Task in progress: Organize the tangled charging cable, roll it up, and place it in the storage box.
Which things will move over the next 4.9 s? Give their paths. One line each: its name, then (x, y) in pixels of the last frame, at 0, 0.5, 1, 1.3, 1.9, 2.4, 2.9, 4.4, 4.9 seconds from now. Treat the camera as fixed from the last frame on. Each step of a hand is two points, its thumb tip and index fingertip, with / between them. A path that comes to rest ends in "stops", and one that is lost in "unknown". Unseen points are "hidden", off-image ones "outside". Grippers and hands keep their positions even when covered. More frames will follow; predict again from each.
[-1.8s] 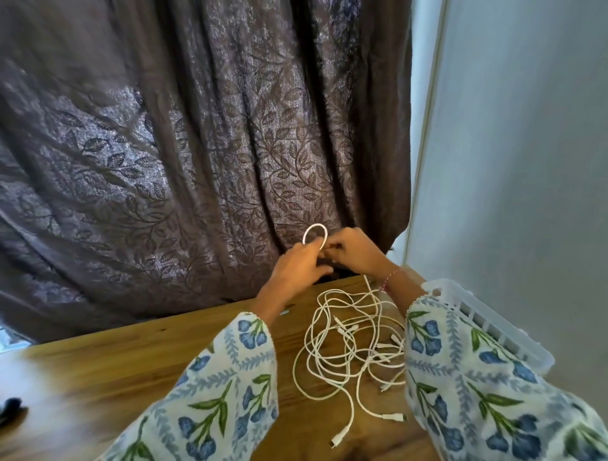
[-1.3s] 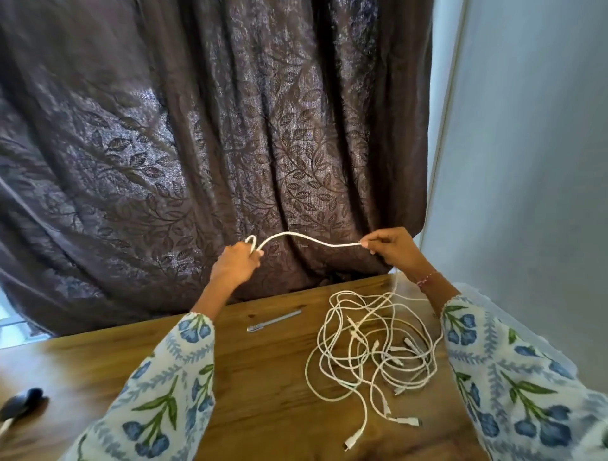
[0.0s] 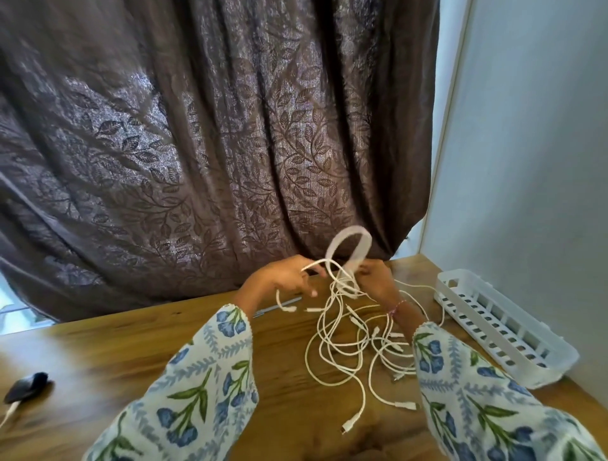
white charging cable: (328, 261) (325, 253) (304, 225) (303, 246) (321, 263) (295, 248) (268, 255) (259, 253) (274, 273)
left hand: (316, 294)/(326, 279) (314, 254)/(320, 264) (261, 229)/(279, 227) (268, 242)/(283, 246) (311, 247)/(313, 263) (276, 238)/(278, 252) (250, 240)/(258, 248) (238, 237)/(235, 251) (263, 250)/(269, 261)
right hand: (360, 287)/(348, 289) (337, 254)/(329, 253) (344, 258)/(348, 256) (339, 286)/(335, 286) (317, 247)/(313, 246) (349, 251)/(345, 245) (333, 272)/(328, 271) (333, 268)/(323, 258) (306, 271)/(295, 271)

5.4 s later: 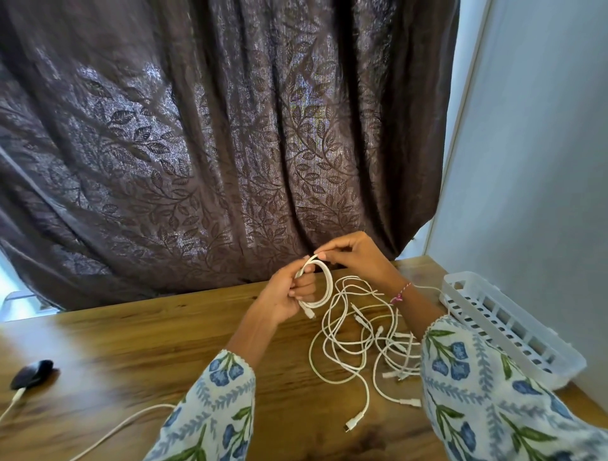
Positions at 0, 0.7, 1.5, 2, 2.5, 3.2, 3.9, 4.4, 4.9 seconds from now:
white charging cable: (317, 281) (271, 268) (321, 313) (324, 299) (328, 302) (326, 301) (320, 298) (320, 288) (325, 288)
left hand: (308, 259)/(307, 271) (250, 250)/(255, 260) (324, 292)/(328, 302) (315, 273)/(315, 289) (324, 278)/(323, 293) (318, 276)/(320, 291) (312, 267)/(311, 285) (307, 261)/(309, 275) (308, 263)/(319, 280)
right hand: (317, 257)/(313, 254) (352, 273)/(346, 266) (332, 292)/(328, 292) (330, 274)/(315, 269) (337, 273)/(326, 281) (335, 294)/(327, 284) (329, 277)/(320, 272) (338, 283)/(332, 278) (331, 290)/(330, 285)

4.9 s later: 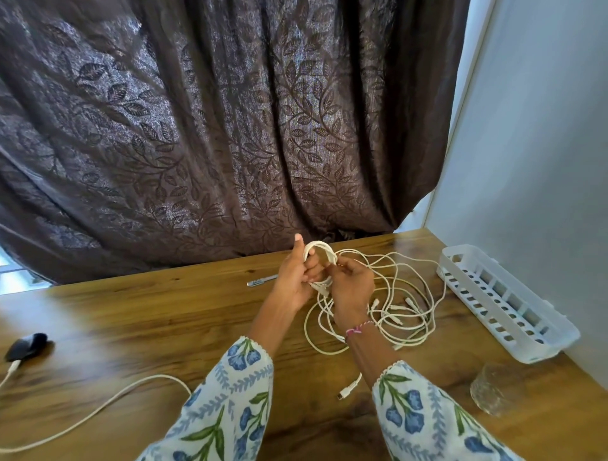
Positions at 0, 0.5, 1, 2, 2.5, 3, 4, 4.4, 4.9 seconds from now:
white charging cable: (320, 262) (310, 266) (310, 267) (311, 268) (303, 272) (303, 269) (316, 277) (302, 289) (251, 316)
left hand: (303, 236)/(314, 254) (299, 262)/(298, 258) (302, 263)/(306, 261) (301, 271)/(305, 271) (302, 274)/(302, 272) (301, 269)/(298, 271) (311, 281)/(312, 277) (293, 285)/(298, 288) (235, 322)/(238, 319)
right hand: (327, 265)/(326, 259) (322, 264)/(325, 261) (326, 263)/(317, 266) (330, 270)/(321, 274) (318, 276)/(309, 273) (314, 274)/(312, 275) (321, 276)/(325, 273) (312, 280)/(311, 281) (264, 309)/(262, 305)

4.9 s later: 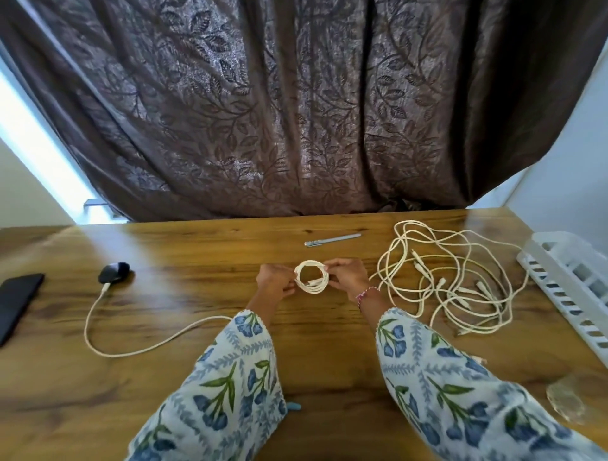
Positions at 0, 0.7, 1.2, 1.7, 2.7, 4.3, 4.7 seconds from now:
white charging cable: (312, 277) (317, 282) (317, 282) (317, 282) (317, 282) (317, 282) (323, 291)
white slotted plastic storage basket: (575, 288) (575, 288) outside outside outside (419, 423) (419, 423)
left hand: (294, 279)/(296, 276) (374, 234)/(374, 239) (573, 272)/(577, 271) outside/(596, 278) (582, 208)/(587, 237) (289, 302)/(287, 296) unknown
right hand: (324, 271)/(321, 266) (421, 261)/(409, 256) outside outside outside (410, 287)/(390, 286) unknown

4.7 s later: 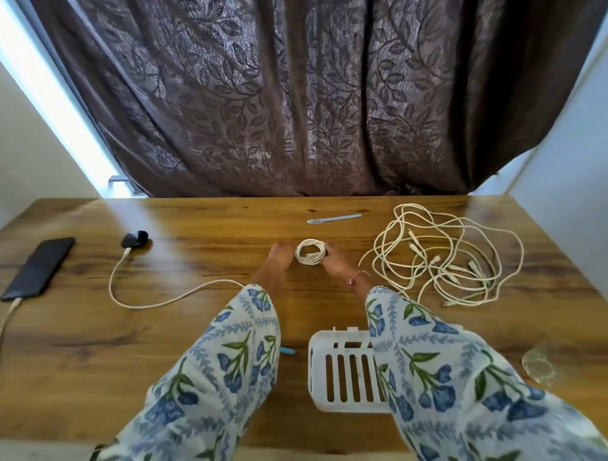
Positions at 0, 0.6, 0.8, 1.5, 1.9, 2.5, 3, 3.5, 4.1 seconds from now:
white charging cable: (320, 259) (326, 271) (341, 316) (342, 367) stops
white charging cable: hidden hidden hidden hidden hidden hidden (405, 238) (474, 165) (452, 167)

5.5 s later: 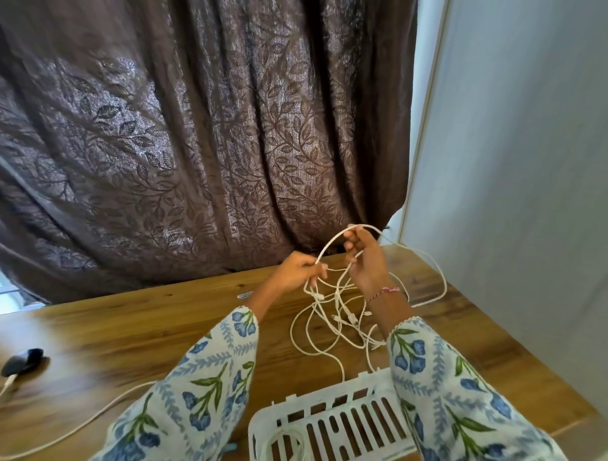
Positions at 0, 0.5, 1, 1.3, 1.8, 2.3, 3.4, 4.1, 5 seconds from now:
white charging cable: (342, 232) (330, 244) (303, 244) (290, 244) (262, 232) (269, 252) (234, 248) (266, 273) (229, 259)
tangled bunch of white cables: (344, 312) (340, 314) (328, 320) stops
left hand: (325, 266)/(325, 279) (294, 254)/(296, 271) (296, 246)/(303, 262) (279, 250)/(292, 263) (209, 228)/(222, 229) (258, 241)/(271, 245) (214, 235)/(217, 242) (262, 254)/(266, 263) (209, 248)/(208, 257)
right hand: (353, 230)/(348, 230) (349, 277)/(347, 282) (318, 247)/(317, 249) (303, 245)/(296, 241) (315, 255)/(311, 252) (273, 244)/(265, 244) (314, 259)/(309, 251) (263, 252)/(254, 251) (306, 256)/(299, 249)

